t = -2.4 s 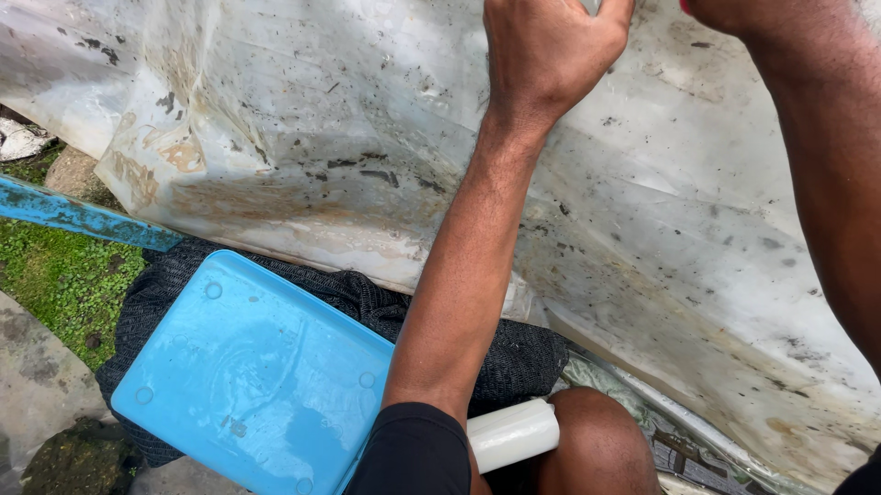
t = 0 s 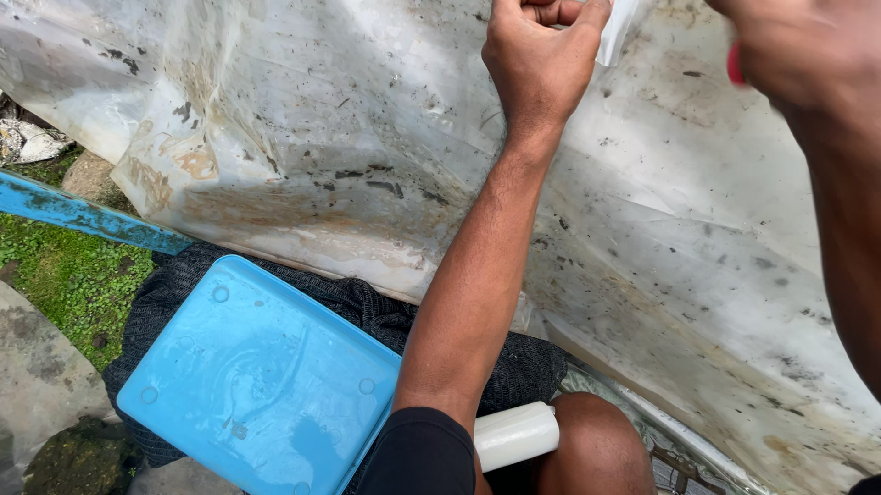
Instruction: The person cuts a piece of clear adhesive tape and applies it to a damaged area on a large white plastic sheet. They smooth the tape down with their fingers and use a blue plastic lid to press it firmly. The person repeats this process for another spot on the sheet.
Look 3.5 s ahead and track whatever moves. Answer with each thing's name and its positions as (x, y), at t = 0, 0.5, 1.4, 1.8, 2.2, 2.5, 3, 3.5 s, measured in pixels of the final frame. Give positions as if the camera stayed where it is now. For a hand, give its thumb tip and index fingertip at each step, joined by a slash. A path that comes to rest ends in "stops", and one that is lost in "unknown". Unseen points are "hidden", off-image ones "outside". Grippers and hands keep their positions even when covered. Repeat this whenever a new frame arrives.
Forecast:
pink-handled scissors: hidden (738, 222) (730, 46) (689, 30) (686, 23) (680, 19) (674, 25) (654, 25)
piece of clear tape: (617, 28) (617, 23) (600, 22) (595, 10) (595, 10) (594, 8) (593, 17) (577, 33)
left hand: outside/(569, 16) (612, 7)/outside (597, 17)/outside (593, 19)/outside (589, 22)/(548, 3) (591, 25)/(548, 7) (587, 30)/(548, 11) (580, 37)/(542, 16)

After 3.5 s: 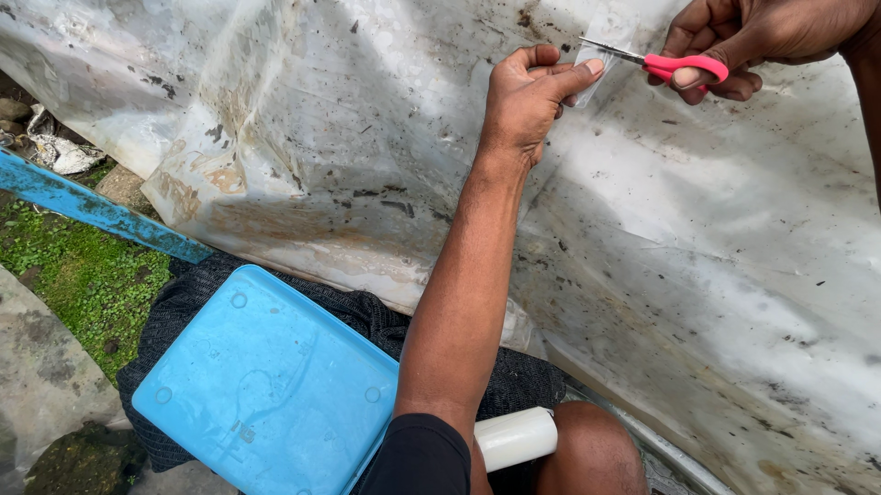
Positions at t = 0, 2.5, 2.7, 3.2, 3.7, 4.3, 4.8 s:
pink-handled scissors: (657, 63) (641, 414) (628, 357) (569, 351) (554, 346) (582, 396) (584, 373)
piece of clear tape: (592, 66) hidden hidden hidden hidden (516, 361) (532, 374)
right hand: (688, 83)/(676, 75) (634, 393)/(647, 344) (638, 360)/(661, 293) (589, 350)/(583, 290) (572, 348)/(562, 295) (549, 381)/(543, 374) (547, 360)/(550, 355)

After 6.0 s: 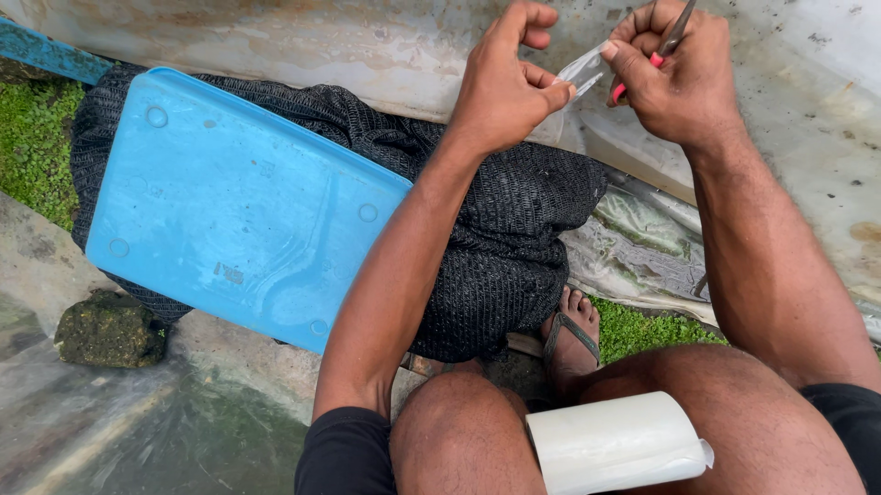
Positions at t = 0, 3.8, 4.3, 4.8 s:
pink-handled scissors: (658, 56) hidden (688, 10) (714, 3)
piece of clear tape: (585, 70) outside outside outside
left hand: (569, 85)/(552, 10) outside outside outside

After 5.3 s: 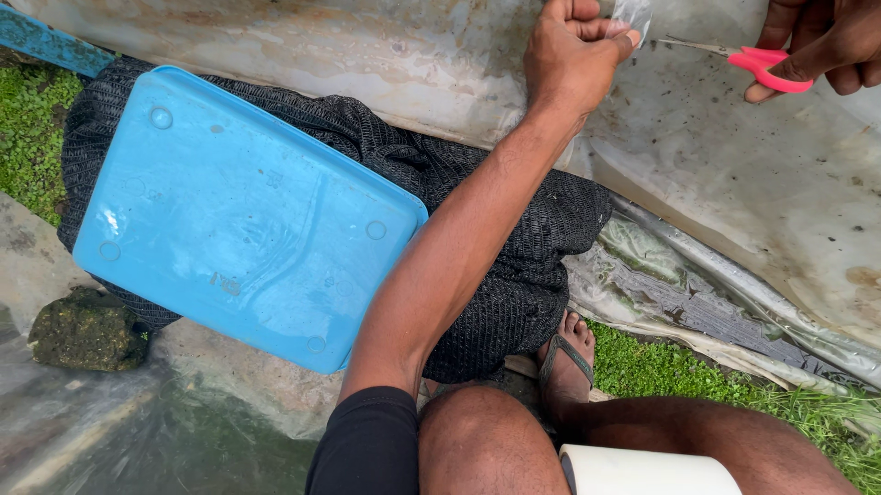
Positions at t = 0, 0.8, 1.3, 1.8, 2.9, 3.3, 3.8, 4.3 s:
pink-handled scissors: (746, 60) (731, 52) (709, 54) (704, 56) (676, 62) (672, 61) (668, 68) (655, 63)
piece of clear tape: (630, 21) (631, 28) (629, 36) (626, 40) (623, 44) stops
left hand: (631, 36)/(594, 10) (627, 49)/(589, 25) (622, 56)/(588, 34) (618, 57)/(585, 35) (617, 62)/(588, 36) (617, 64)/(589, 36) (613, 67)/(586, 40) (612, 74)/(587, 42)
right hand: (761, 91)/(769, 74) (754, 75)/(770, 65) (739, 72)/(742, 63) (735, 87)/(744, 67) (695, 98)/(711, 80) (699, 101)/(709, 80) (704, 101)/(705, 82) (692, 91)/(681, 79)

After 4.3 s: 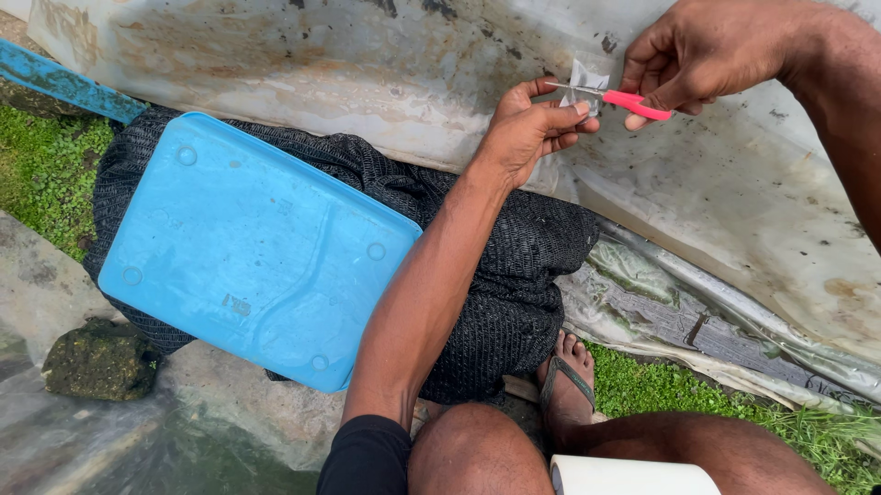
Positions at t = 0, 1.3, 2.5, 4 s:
pink-handled scissors: (615, 98) (714, 148) (712, 145) (733, 141)
piece of clear tape: (585, 87) (554, 116) (632, 98) hidden
left hand: (579, 107)/(558, 82) (546, 120)/(519, 68) (616, 98)/(608, 92) (650, 86)/(643, 77)
right hand: (648, 119)/(639, 110) (712, 164)/(750, 83) (726, 153)/(747, 122) (737, 147)/(740, 106)

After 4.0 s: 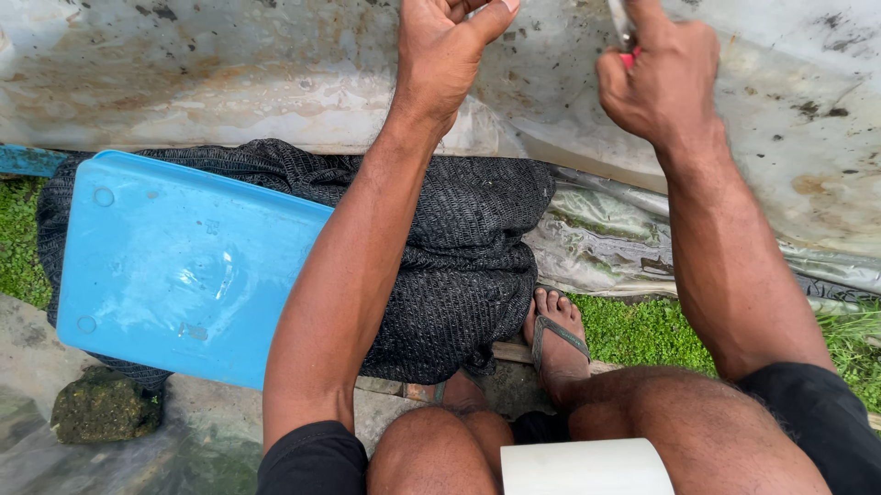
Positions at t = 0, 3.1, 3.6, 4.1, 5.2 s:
pink-handled scissors: (626, 48) hidden hidden outside outside
left hand: (508, 8)/(499, 0) outside outside outside outside

